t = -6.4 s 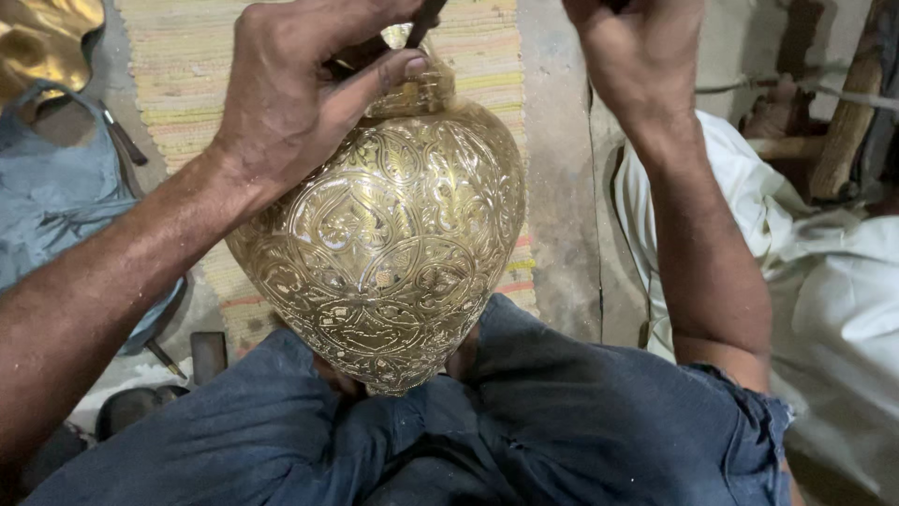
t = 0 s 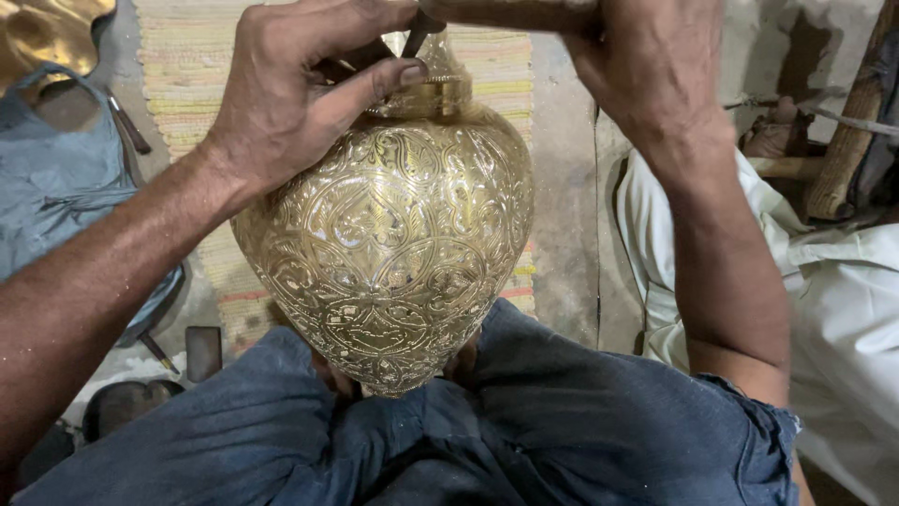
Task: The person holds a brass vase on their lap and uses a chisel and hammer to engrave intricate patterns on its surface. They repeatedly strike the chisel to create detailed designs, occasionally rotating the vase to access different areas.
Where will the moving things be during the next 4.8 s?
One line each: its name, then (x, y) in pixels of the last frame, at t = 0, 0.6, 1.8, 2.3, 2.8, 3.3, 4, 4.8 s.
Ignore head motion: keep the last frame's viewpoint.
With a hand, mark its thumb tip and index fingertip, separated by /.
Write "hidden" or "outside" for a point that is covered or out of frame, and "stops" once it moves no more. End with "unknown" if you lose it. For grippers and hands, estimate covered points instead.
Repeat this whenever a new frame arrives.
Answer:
small steel chisel: (417, 35) (426, 28) (405, 26) (406, 28) (408, 27) (414, 26) (414, 31) (221, 94)
wooden mallet stick: (527, 13) (644, 4) hidden hidden hidden (605, 4) (598, 10) hidden
left hand: (399, 73)/(412, 23) (399, 78)/(412, 30) (390, 66)/(394, 20) (394, 66)/(394, 19) (390, 70)/(401, 22) (391, 75)/(403, 23) (391, 74)/(403, 26) (236, 76)/(251, 78)
right hand: (586, 3)/(595, 13) outside/(604, 4) unknown

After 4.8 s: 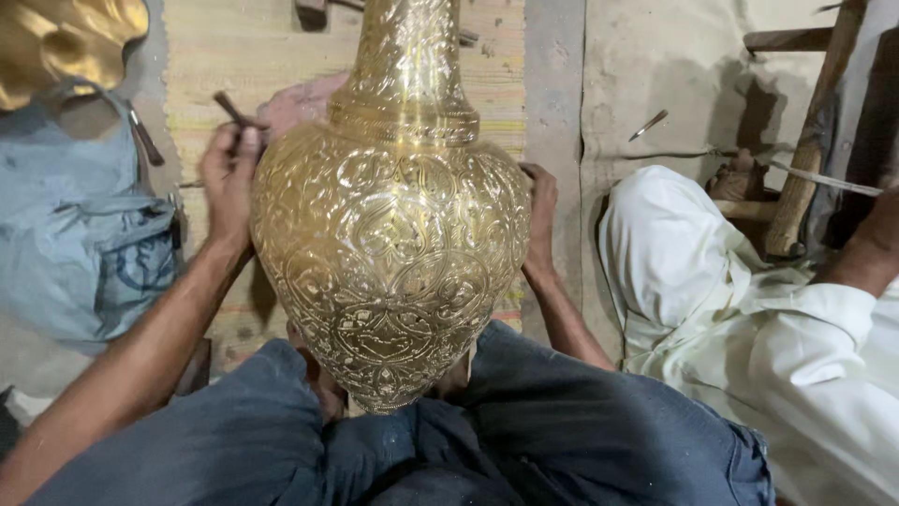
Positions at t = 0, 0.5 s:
left hand: (252, 99)/(265, 101) (238, 117)/(253, 124)
right hand: (492, 187)/(518, 161) (513, 173)/(494, 167)

